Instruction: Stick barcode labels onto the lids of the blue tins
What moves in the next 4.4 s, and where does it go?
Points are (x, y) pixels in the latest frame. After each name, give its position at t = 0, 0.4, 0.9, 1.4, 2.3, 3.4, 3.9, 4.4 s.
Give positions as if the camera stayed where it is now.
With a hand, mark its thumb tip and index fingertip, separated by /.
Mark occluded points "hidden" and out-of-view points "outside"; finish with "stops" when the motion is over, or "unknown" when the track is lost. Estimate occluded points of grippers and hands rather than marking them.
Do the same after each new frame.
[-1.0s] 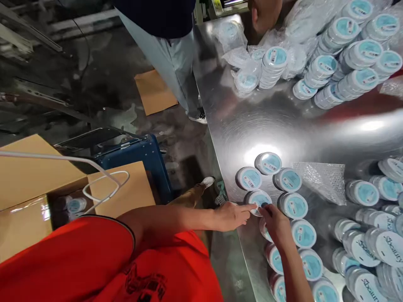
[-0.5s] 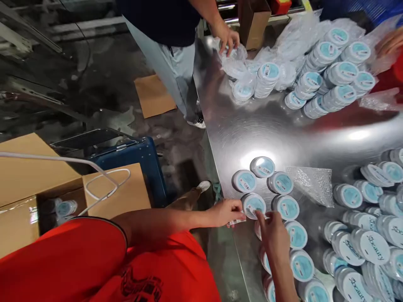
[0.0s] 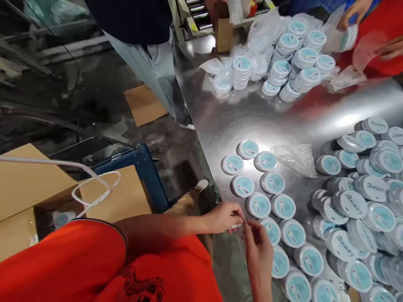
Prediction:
strip of barcode labels: (235, 225) (233, 225) (239, 220) (244, 216) (251, 246) hidden hidden (245, 251)
small barcode label: (244, 221) (264, 216) (257, 207) stops
small barcode label: hidden hidden hidden hidden (288, 250) (262, 231) (261, 231) (257, 232)
left hand: (244, 224)/(244, 222) (242, 225)/(236, 224) (248, 223)/(245, 226) (253, 219)/(248, 220) (253, 252)/(249, 250) (245, 241)/(246, 241) (245, 240)/(247, 240) (263, 251)/(251, 247)
right hand: (246, 223)/(245, 224) (262, 217)/(260, 221) (260, 207)/(259, 215) (264, 217)/(267, 225) (285, 247)/(283, 248) (266, 234)/(266, 244) (265, 234)/(263, 242) (266, 253)/(262, 250)

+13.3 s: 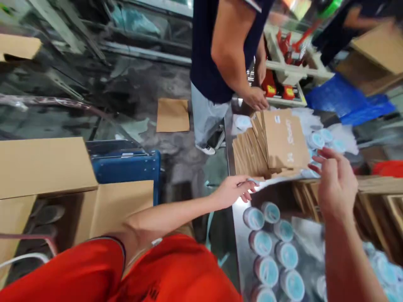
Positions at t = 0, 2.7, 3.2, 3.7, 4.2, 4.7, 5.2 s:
strip of barcode labels: (247, 185) (273, 224) (259, 256) (253, 246) (253, 261) (252, 256) (255, 245)
bubble wrap bag: (309, 237) (309, 237) (325, 231) (345, 224) hidden hidden hidden
left hand: (258, 186)/(255, 193) (301, 214)/(285, 209) (273, 259)/(258, 249) (266, 249)/(251, 243) (263, 264)/(251, 257) (260, 258)/(255, 254) (265, 247)/(255, 243)
right hand: (317, 165)/(312, 153) (367, 240)/(357, 233) unknown

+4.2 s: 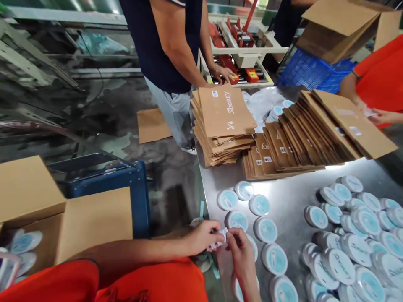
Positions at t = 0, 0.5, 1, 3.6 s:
strip of barcode labels: (217, 240) (219, 236) (223, 225) (232, 221)
left hand: (227, 240)/(218, 237) (226, 236)/(225, 234) (231, 224)/(224, 223) (256, 232)/(264, 226)
right hand: (227, 233)/(225, 238) (252, 195)/(255, 195) (241, 211)/(242, 211) (265, 209)/(270, 216)

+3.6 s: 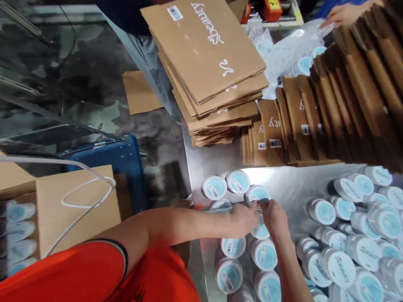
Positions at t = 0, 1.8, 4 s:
strip of barcode labels: (220, 211) (216, 226) (218, 246)
left hand: (246, 226)/(256, 219) (247, 245)/(252, 242) (248, 279)/(256, 278)
right hand: (261, 201)/(265, 209) (264, 229)/(268, 244) (272, 262)/(277, 277)

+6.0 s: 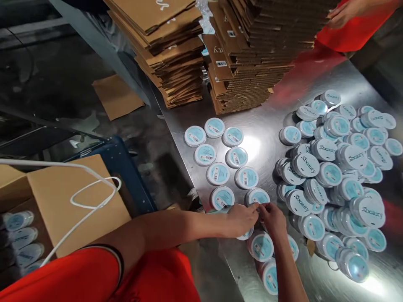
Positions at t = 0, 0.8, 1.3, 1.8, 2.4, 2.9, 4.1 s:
strip of barcode labels: (217, 212) (246, 249) (240, 259) (227, 231) (229, 230) (259, 285) (245, 255)
small barcode label: hidden (255, 249) (284, 244) (275, 228) stops
small barcode label: hidden hidden hidden hidden hidden (267, 287) (290, 255)
left hand: (246, 225)/(255, 219) (256, 264)/(257, 241) (259, 261)/(250, 250) (266, 247)/(271, 247) (265, 245)/(270, 240) outside/(268, 281) (286, 280)/(284, 273)
right hand: (260, 204)/(259, 209) (261, 255)/(254, 256) (287, 248)/(282, 249) (280, 228)/(279, 233) (283, 231)/(289, 232) unknown

